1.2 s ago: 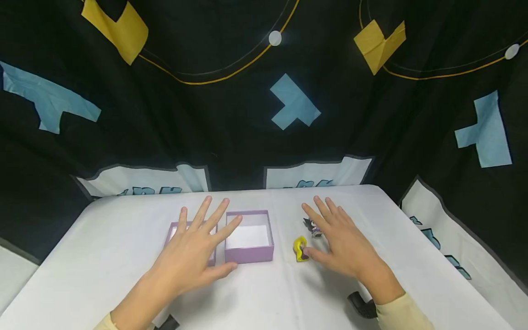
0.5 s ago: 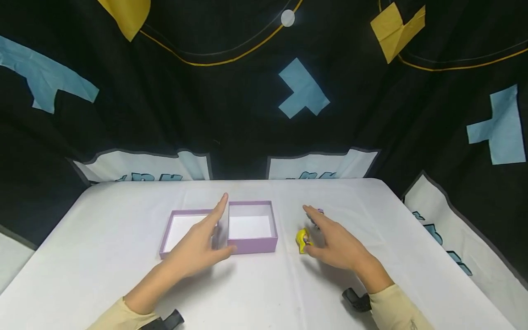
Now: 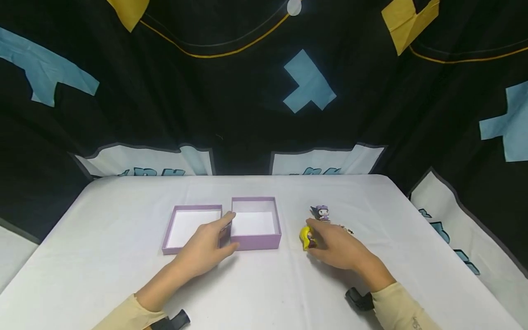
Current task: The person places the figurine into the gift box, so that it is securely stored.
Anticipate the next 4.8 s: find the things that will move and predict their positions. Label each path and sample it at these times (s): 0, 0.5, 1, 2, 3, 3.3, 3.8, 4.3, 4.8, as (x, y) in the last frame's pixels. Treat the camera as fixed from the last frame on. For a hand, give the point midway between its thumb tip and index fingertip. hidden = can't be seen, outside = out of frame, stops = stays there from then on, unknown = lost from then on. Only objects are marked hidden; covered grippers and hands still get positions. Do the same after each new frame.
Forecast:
yellow figurine: (307, 237) (307, 237) (305, 238) (292, 221) (258, 219) (249, 222) (240, 227) (240, 228) (244, 230)
right hand: (301, 233) (300, 233) (297, 236) (284, 218) (250, 218) (242, 222) (234, 227) (236, 228) (238, 225)

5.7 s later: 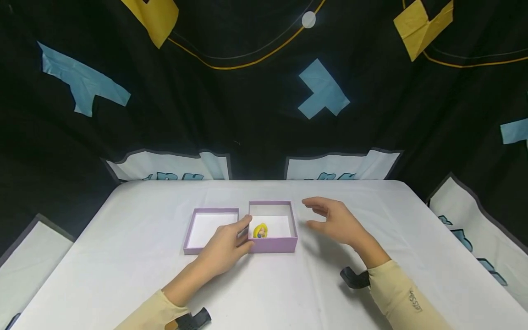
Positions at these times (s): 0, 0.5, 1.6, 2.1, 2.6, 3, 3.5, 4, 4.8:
purple and black Kuromi figurine: (336, 219) (336, 219) (338, 219) (331, 218) (314, 209) (294, 212) (277, 216) (270, 220) (267, 222)
right hand: (298, 212) (323, 211) (330, 218) (323, 217) (307, 210) (288, 212) (270, 217) (262, 222) (258, 224)

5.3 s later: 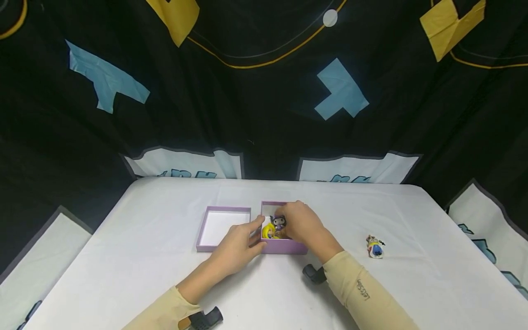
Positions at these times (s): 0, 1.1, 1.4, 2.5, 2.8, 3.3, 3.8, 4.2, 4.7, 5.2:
blue, yellow and white figurine: (375, 247) (375, 247) (375, 247) (376, 247) (372, 247) (358, 240) (338, 231) (317, 227) (301, 230) (297, 231)
right hand: (271, 225) (307, 209) (326, 212) (363, 245) (361, 244) (346, 238) (326, 231) (308, 227) (292, 229) (288, 231)

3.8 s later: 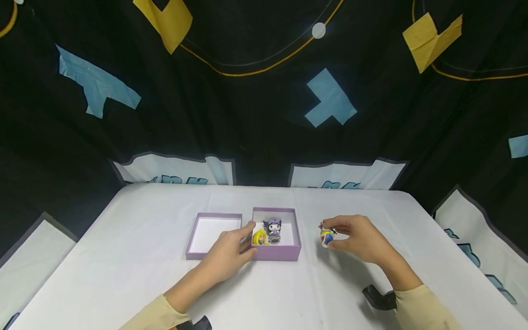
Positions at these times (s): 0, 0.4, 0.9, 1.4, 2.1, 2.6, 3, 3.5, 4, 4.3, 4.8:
blue, yellow and white figurine: (328, 236) (307, 232) (291, 235) (288, 236) (284, 240) stops
purple gift box lid: (214, 235) (214, 235) (214, 235) (214, 235) (214, 235) (214, 235) (214, 235) (214, 235) (217, 238) (213, 236) (228, 216)
left hand: (251, 236) (250, 236) (250, 236) (250, 237) (249, 237) (249, 237) (245, 233) (205, 211) (201, 231) (197, 232) (203, 205)
right hand: (317, 236) (299, 232) (283, 234) (279, 237) (279, 241) (275, 233) (254, 231) (213, 250) (220, 244) (218, 240) (241, 218)

